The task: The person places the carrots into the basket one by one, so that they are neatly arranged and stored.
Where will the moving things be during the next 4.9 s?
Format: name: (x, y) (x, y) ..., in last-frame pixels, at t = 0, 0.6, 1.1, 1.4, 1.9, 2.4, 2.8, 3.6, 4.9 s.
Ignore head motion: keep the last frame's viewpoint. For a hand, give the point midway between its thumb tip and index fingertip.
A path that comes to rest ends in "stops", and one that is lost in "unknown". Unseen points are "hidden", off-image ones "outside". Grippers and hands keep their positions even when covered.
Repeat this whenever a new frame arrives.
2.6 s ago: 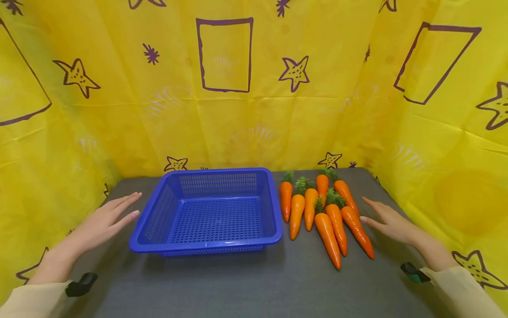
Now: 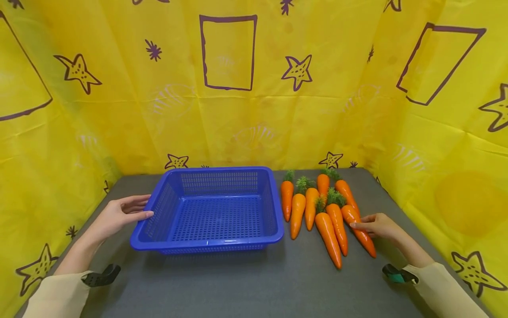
orange toy carrot with green top: (359, 229) (361, 225) (359, 215) (356, 211) (339, 200) (320, 191) (302, 185) (265, 184) (210, 195)
right hand: (356, 226) (358, 223) (355, 214) (350, 208) (336, 196) (317, 186) (298, 182) (259, 182) (204, 191)

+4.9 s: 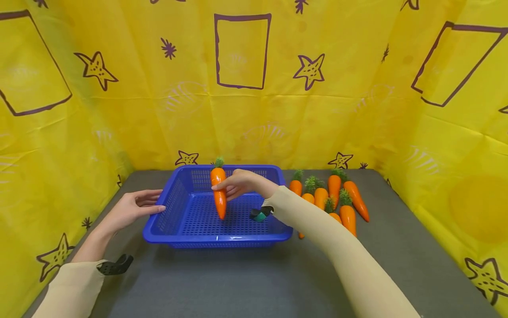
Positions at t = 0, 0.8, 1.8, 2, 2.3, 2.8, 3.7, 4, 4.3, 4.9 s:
orange toy carrot with green top: (220, 192) (194, 205) (181, 213) (182, 213) (183, 213) (185, 215) stops
right hand: (214, 188) (187, 203) (175, 213) (177, 215) (179, 215) (183, 216) (195, 200) (200, 192) (214, 180) (255, 162)

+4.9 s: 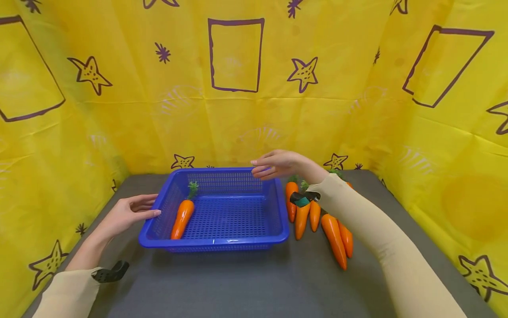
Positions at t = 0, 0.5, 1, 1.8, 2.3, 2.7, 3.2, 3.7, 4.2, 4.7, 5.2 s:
right hand: (250, 164) (289, 161) (317, 165) (343, 176) (354, 185) (359, 194) (346, 194) (345, 197) (345, 197) (350, 195) (355, 194)

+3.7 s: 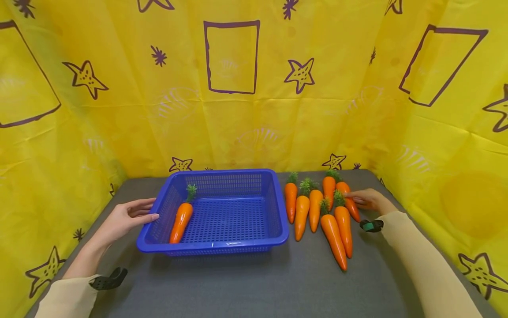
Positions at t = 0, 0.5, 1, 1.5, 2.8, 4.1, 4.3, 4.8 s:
orange toy carrot with green top: (348, 200) (348, 199) (349, 198) (352, 199) (349, 194) (321, 191) (315, 191) (301, 188)
right hand: (344, 197) (344, 197) (348, 195) (354, 194) (348, 189) (321, 186) (315, 185) (301, 181)

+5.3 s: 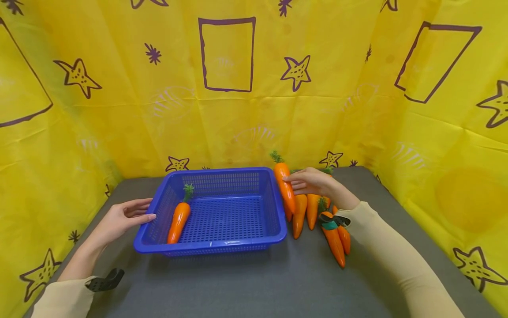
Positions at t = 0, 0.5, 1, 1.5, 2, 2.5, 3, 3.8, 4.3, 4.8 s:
orange toy carrot with green top: (285, 186) (272, 186) (258, 186) (243, 192) (229, 196) (219, 202) (211, 210) (202, 216) (196, 220) (192, 220)
right hand: (283, 180) (269, 181) (256, 181) (239, 186) (225, 191) (215, 197) (204, 204) (196, 213) (191, 220) (191, 219)

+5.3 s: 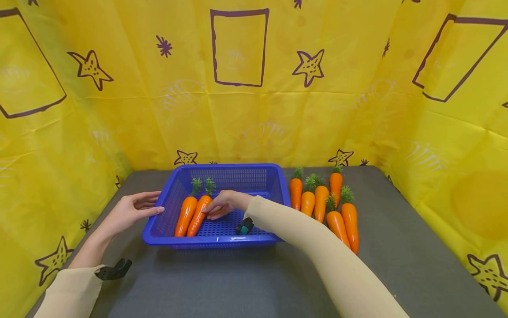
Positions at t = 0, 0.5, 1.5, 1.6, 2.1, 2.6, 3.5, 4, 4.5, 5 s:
right hand: (198, 214) (202, 214) (217, 190) (222, 187) (249, 176) (282, 168) (337, 174) (356, 194) (357, 207) (352, 212)

